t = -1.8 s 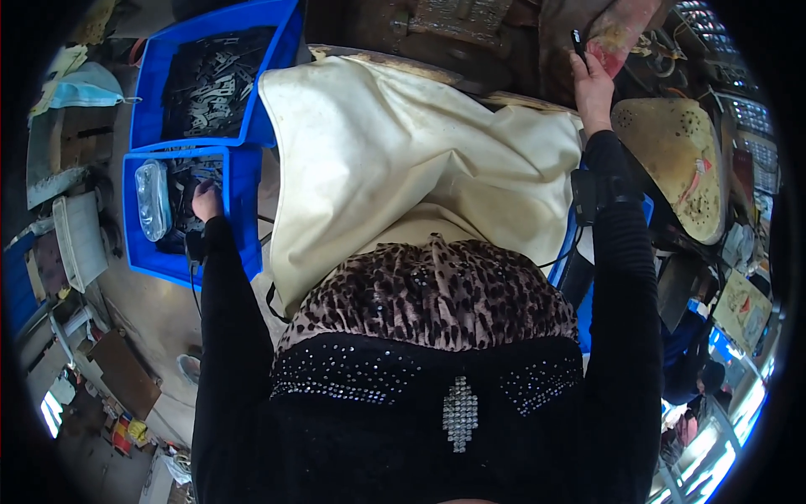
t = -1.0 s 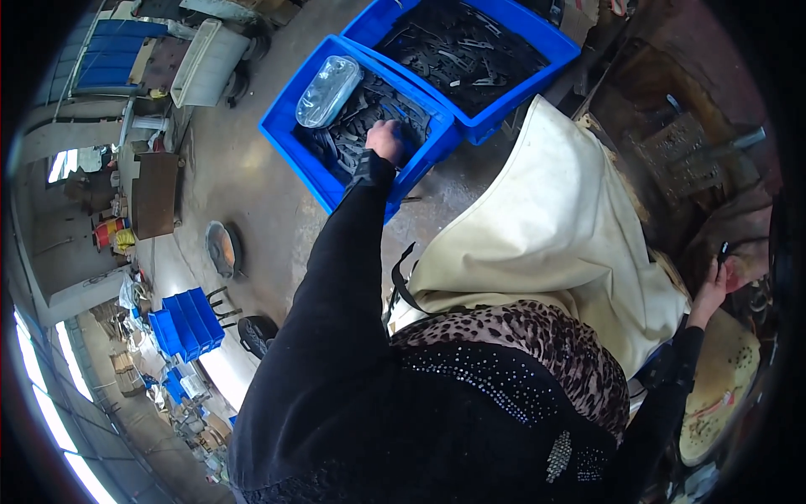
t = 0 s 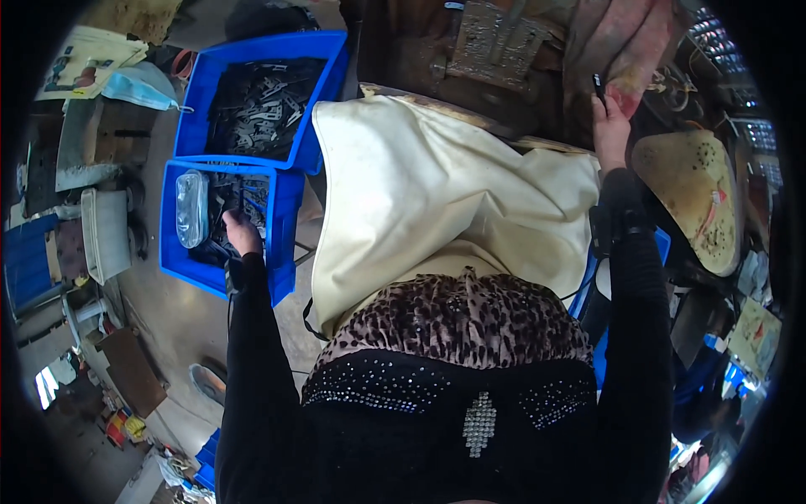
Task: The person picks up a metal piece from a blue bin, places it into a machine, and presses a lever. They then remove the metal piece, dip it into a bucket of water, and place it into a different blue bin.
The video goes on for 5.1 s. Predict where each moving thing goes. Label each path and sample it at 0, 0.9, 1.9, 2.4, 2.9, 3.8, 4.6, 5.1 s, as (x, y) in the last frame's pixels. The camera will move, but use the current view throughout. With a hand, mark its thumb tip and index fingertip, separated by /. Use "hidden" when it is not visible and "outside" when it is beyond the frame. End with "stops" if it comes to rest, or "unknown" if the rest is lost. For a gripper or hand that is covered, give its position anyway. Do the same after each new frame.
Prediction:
hinged metal clamp plate with lever handle: (501, 38) (501, 38) (501, 38) (500, 21) stops
bunch of dark metal strips: (598, 88) (599, 174) outside outside stops
dark flat metal strip: (239, 204) hidden (437, 29) (433, 36) (427, 30) (425, 38) stops
left hand: (240, 212)/(237, 210) (317, 91)/(313, 98) (422, 51)/(434, 34) (415, 65)/(432, 50) (412, 71)/(431, 46) (413, 77)/(428, 52) stops
right hand: (593, 96)/(597, 94) (598, 163)/(596, 168) outside outside stops

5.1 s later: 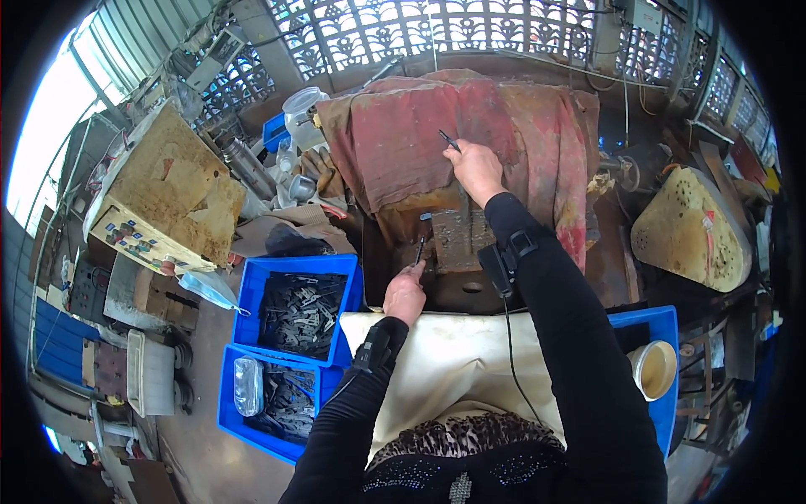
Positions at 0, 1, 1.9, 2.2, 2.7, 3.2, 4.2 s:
hinged metal clamp plate with lever handle: (465, 217) (469, 274) (475, 295) (475, 295) (475, 295) (471, 294) (469, 289)
bunch of dark metal strips: (450, 141) (488, 292) (515, 277) (503, 260) (517, 262) (487, 357) (481, 350)
dark flat metal strip: (419, 252) (415, 228) (443, 254) (462, 253) (450, 245) (453, 260) hidden
left hand: (415, 286)/(422, 263) (415, 260)/(420, 240) (426, 272)/(424, 276) (464, 278)/(464, 275) (429, 279)/(442, 248) (432, 267)/(449, 259) (412, 274)/(422, 258)
right hand: (447, 153)/(455, 152) (474, 298)/(476, 290) (506, 281)/(500, 272) (495, 257)/(491, 247) (512, 274)/(501, 266) (479, 377)/(472, 353) (484, 347)/(475, 331)

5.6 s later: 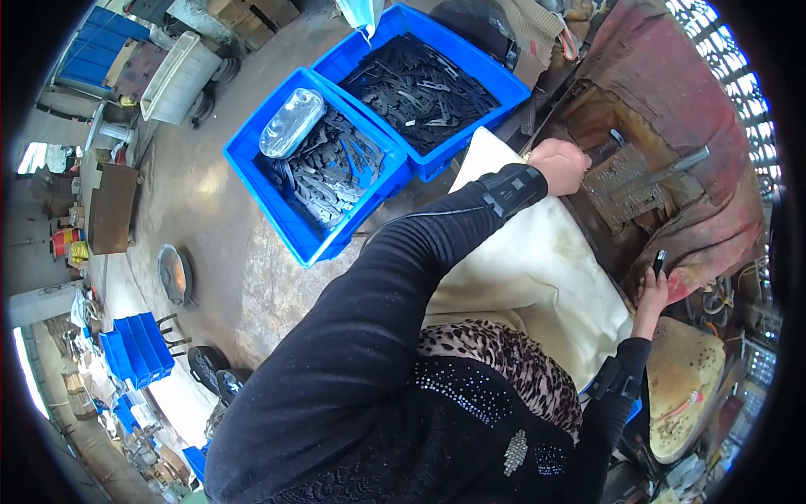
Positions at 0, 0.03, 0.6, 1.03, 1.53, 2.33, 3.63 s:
dark flat metal strip: hidden hidden hidden hidden (480, 84) (616, 175) (605, 178)
left hand: (576, 172)/(579, 170) (578, 171)/(582, 169) (420, 121)/(422, 122) (412, 121)/(411, 122) (460, 98)/(471, 95) (582, 189)/(604, 190) (582, 185)/(589, 186)

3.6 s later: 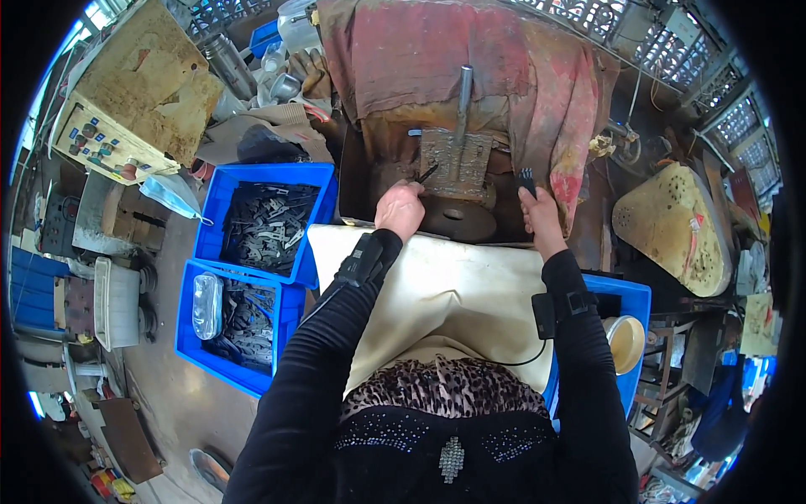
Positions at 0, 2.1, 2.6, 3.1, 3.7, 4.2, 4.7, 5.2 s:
bunch of dark metal strips: (528, 184) (494, 85) (478, 103) (489, 92) (497, 69) (481, 50) (474, 51) (472, 50)
right hand: (519, 190)/(524, 199) (482, 94)/(480, 98) (471, 121)/(465, 108) (478, 100)/(470, 102) (484, 71)/(475, 81) (463, 59)/(472, 54) (462, 64)/(469, 65) (459, 63)/(467, 66)

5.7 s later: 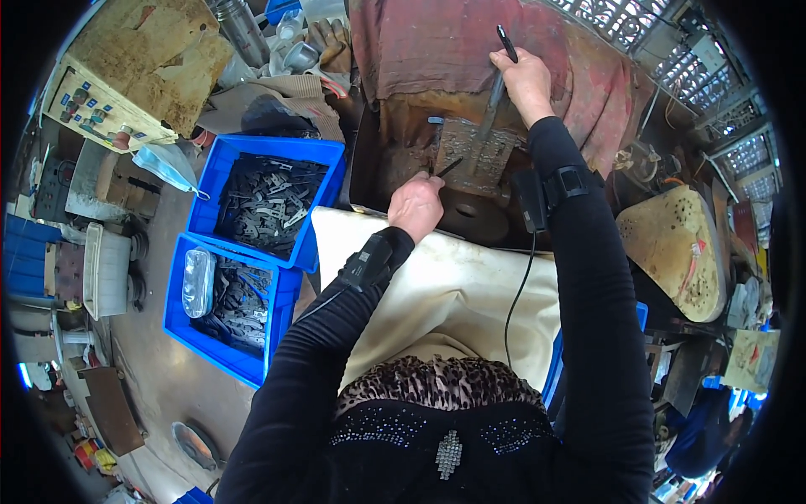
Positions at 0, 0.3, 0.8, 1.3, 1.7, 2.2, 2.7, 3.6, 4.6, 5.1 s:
hinged metal clamp plate with lever handle: (481, 140) (481, 141) (481, 140) (483, 160) (475, 212) (476, 221) (476, 221) (475, 214) (472, 206) (470, 152)
bunch of dark metal strips: (508, 44) (507, 45) (508, 44) (516, 93) (480, 276) (505, 238) (522, 196) (480, 288) (476, 277) (527, 58)
dark flat metal strip: (448, 168) (447, 169) (448, 168) (434, 145) (436, 145) (437, 158) (470, 169) (457, 174) hidden hidden
left hand: (431, 193)/(440, 186) (431, 193)/(440, 186) (431, 194)/(439, 185) (422, 180)/(431, 168) (423, 170)/(427, 165) (418, 184)/(416, 186) (454, 191)/(446, 196) (430, 173)/(448, 167) (402, 167)/(417, 159) (282, 242)/(287, 228)
right hand: (493, 56)/(500, 61) (493, 56)/(501, 59) (492, 56)/(499, 62) (501, 108)/(503, 108) (469, 286)/(477, 272) (487, 261)/(484, 252) (513, 190)/(511, 180) (470, 311)/(465, 283) (475, 287)/(475, 265) (513, 71)/(511, 67)

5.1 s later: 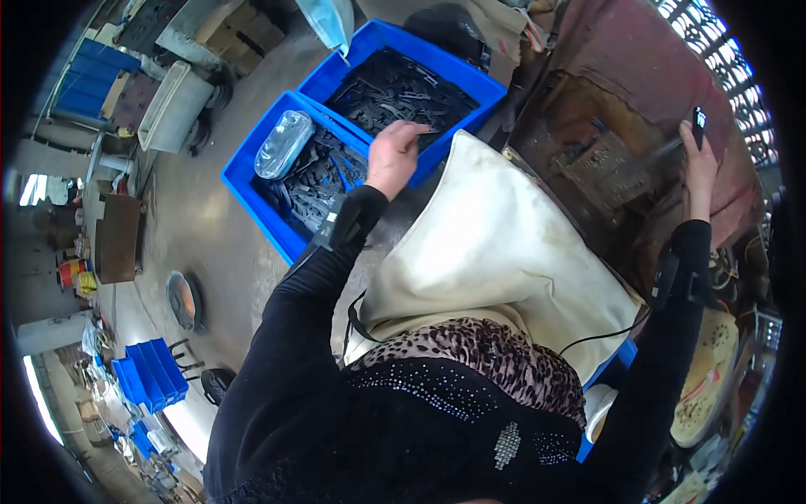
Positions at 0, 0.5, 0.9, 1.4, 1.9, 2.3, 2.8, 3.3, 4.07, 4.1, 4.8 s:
bunch of dark metal strips: (698, 126) (708, 120) (698, 152) (682, 194) (667, 231) (666, 238) (673, 247) (634, 246) (676, 205) (677, 199) (669, 186)
dark flat metal strip: hidden hidden hidden hidden hidden hidden (326, 211) (501, 100) (633, 146) (640, 147) (653, 153)
left hand: (413, 142)/(426, 132) (401, 160)/(404, 151) (453, 114)/(462, 108) (433, 108)/(441, 102) (302, 183)/(302, 179) (308, 199)/(303, 189) (327, 201)/(328, 199) (487, 120)/(501, 110) (629, 173)/(623, 129) (647, 184)/(637, 134) (648, 180)/(652, 174)
right hand: (683, 128)/(681, 123) (702, 130)/(692, 117) (689, 149)/(686, 149) (673, 198)/(673, 199) (656, 237)/(655, 233) (656, 243)/(656, 243) (661, 249)/(658, 246) (629, 247)/(628, 239) (682, 205)/(671, 202) (685, 198)/(673, 195) (679, 188)/(667, 183)

